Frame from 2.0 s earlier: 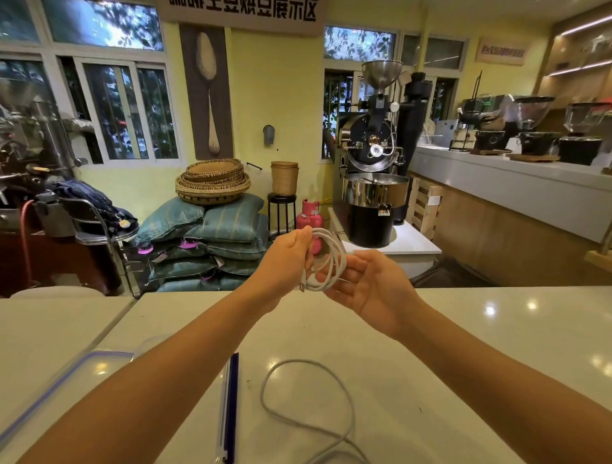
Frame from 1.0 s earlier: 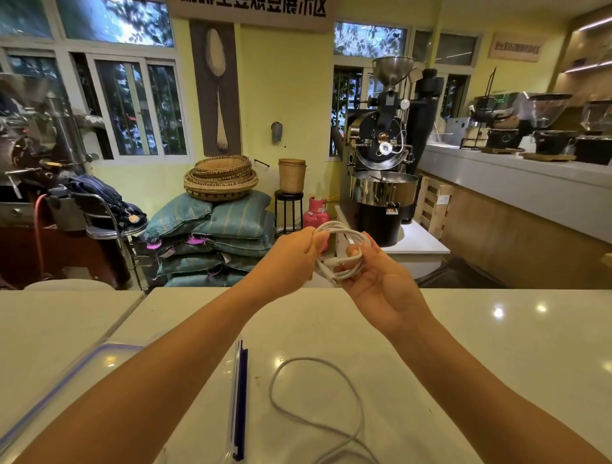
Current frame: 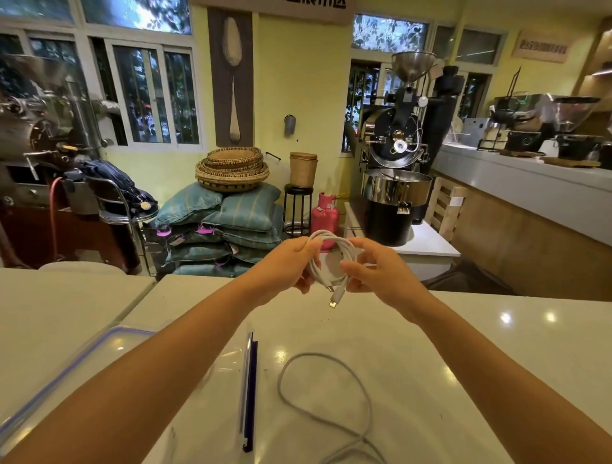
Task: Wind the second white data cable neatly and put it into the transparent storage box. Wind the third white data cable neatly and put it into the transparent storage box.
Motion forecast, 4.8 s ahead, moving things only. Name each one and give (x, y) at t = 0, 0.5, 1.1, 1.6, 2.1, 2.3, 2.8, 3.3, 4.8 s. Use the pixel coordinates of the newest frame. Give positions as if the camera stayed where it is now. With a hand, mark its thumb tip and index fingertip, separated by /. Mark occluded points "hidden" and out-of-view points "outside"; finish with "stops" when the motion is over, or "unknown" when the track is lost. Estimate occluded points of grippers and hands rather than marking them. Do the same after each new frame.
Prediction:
white data cable: (333, 261) (261, 274) (216, 350) (219, 365) (223, 364) stops
white data cable: (329, 413) (329, 413) (329, 413) (329, 413) (329, 413) (329, 413) (329, 413) (347, 442) (406, 307)
left hand: (324, 234)/(326, 261) (252, 257)/(252, 268) (202, 343)/(194, 346) (200, 354)/(195, 346) (213, 343)/(200, 344) (211, 337)/(199, 342) (313, 367)/(311, 370) (348, 430)/(353, 431) (363, 211)/(395, 225)
right hand: (337, 257)/(332, 240) (271, 263)/(278, 256) (224, 331)/(226, 339) (211, 354)/(220, 344) (248, 312)/(247, 309) (281, 318)/(276, 303) (361, 429)/(341, 401) (365, 398)/(366, 394) (427, 306)/(429, 299)

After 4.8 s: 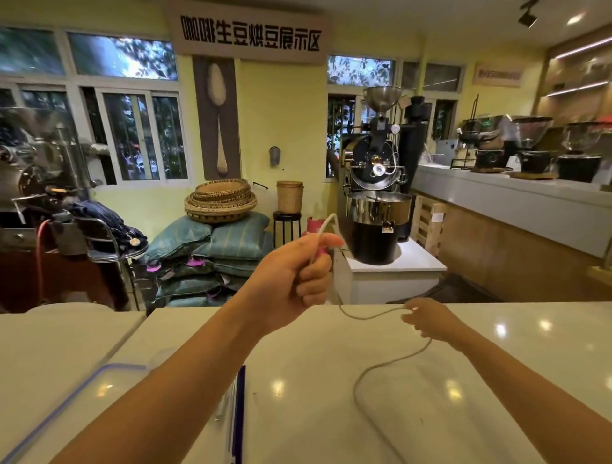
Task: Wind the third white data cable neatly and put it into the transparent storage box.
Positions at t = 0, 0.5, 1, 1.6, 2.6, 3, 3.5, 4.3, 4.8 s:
white data cable: (375, 318) (365, 290) (328, 312) (338, 307) (352, 282) (335, 288) (315, 281) (350, 275) (347, 258)
left hand: (322, 235)/(346, 246) (367, 266)/(387, 281) (322, 244)/(334, 253) (345, 239)/(358, 253) (349, 270)/(362, 292) (356, 261)/(368, 272) (328, 241)/(342, 250) (348, 272)/(360, 295) (362, 246)/(364, 262)

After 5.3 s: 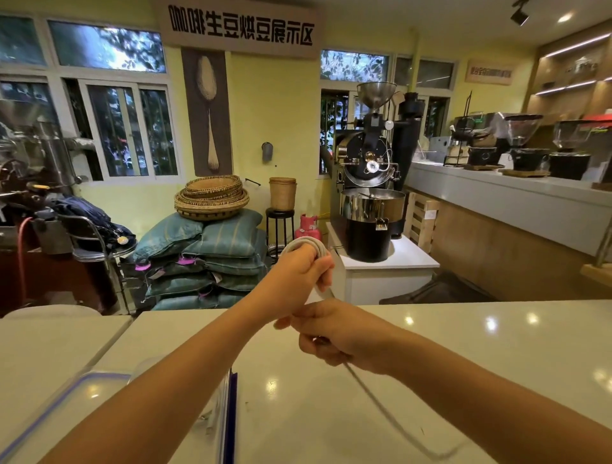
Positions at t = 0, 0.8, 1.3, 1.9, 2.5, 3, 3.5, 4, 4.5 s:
white data cable: (308, 263) (333, 285) (320, 256) (301, 278) (341, 286) (310, 266) (310, 287) (311, 320) (321, 324)
left hand: (330, 252)/(330, 275) (349, 277)/(353, 300) (347, 246)/(348, 263) (315, 263)/(317, 290) (367, 267)/(358, 287) (323, 244)/(330, 264) (327, 278)/(324, 299) (335, 315)/(338, 316) (324, 305)/(333, 314)
right hand: (288, 314)/(273, 327) (350, 236)/(354, 242) (283, 301)/(280, 312) (323, 272)/(329, 288) (335, 254)/(334, 265) (287, 316)/(275, 312) (307, 304)/(306, 308) (322, 314)/(333, 317) (332, 315)/(324, 320)

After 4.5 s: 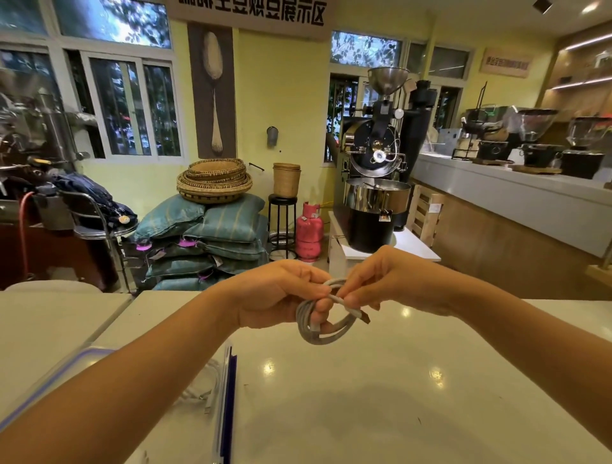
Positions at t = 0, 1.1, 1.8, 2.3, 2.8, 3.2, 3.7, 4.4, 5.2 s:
white data cable: (327, 312) (315, 311) (310, 306) (302, 316) (305, 309) (310, 307) (316, 315) (320, 317) (263, 340)
left hand: (330, 292)/(340, 302) (315, 279)/(328, 291) (308, 276)/(323, 287) (304, 283)/(314, 293) (300, 275)/(309, 285) (304, 273)/(311, 282) (308, 279)/(316, 287) (316, 282)/(333, 294) (263, 318)/(269, 320)
right hand: (339, 303)/(330, 307) (307, 298)/(318, 304) (307, 291)/(308, 295) (303, 304)/(307, 300) (314, 299)/(317, 305) (318, 299)/(314, 302) (316, 300)/(323, 307) (319, 307)/(331, 294) (261, 313)/(267, 316)

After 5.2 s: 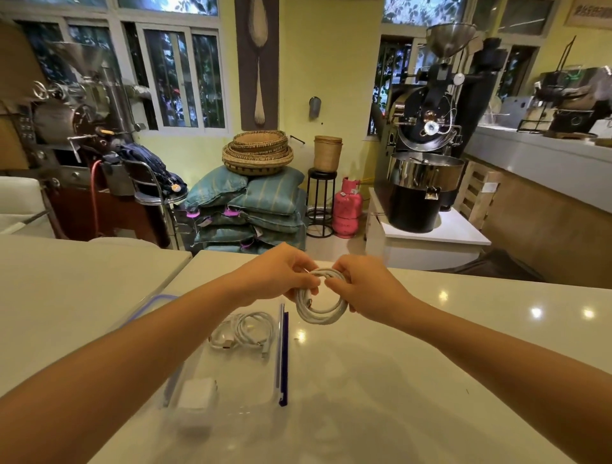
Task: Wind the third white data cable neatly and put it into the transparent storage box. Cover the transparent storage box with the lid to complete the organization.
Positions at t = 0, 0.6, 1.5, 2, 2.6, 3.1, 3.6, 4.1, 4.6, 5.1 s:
white data cable: (321, 297) (260, 336) (250, 381) stops
clear lid with blue rim: (129, 342) (129, 342) (129, 342) (129, 342) (129, 342) (141, 354) (121, 310) (194, 261) (217, 318) (227, 345)
left hand: (322, 277)/(328, 279) (251, 327)/(247, 333) (235, 374)/(224, 374) (220, 328)/(221, 323) (97, 325)/(89, 324) (96, 345)/(93, 349) (88, 282)/(76, 288) (185, 318)/(193, 285) (183, 290)/(178, 316) (181, 312)/(181, 308)
right hand: (320, 272)/(324, 276) (252, 309)/(252, 299) (241, 362)/(249, 344) (237, 356)/(240, 333) (161, 304)/(170, 283) (193, 304)/(200, 296) (181, 266)/(194, 273) (192, 257)/(195, 256) (258, 293)/(253, 286) (264, 323)/(277, 340)

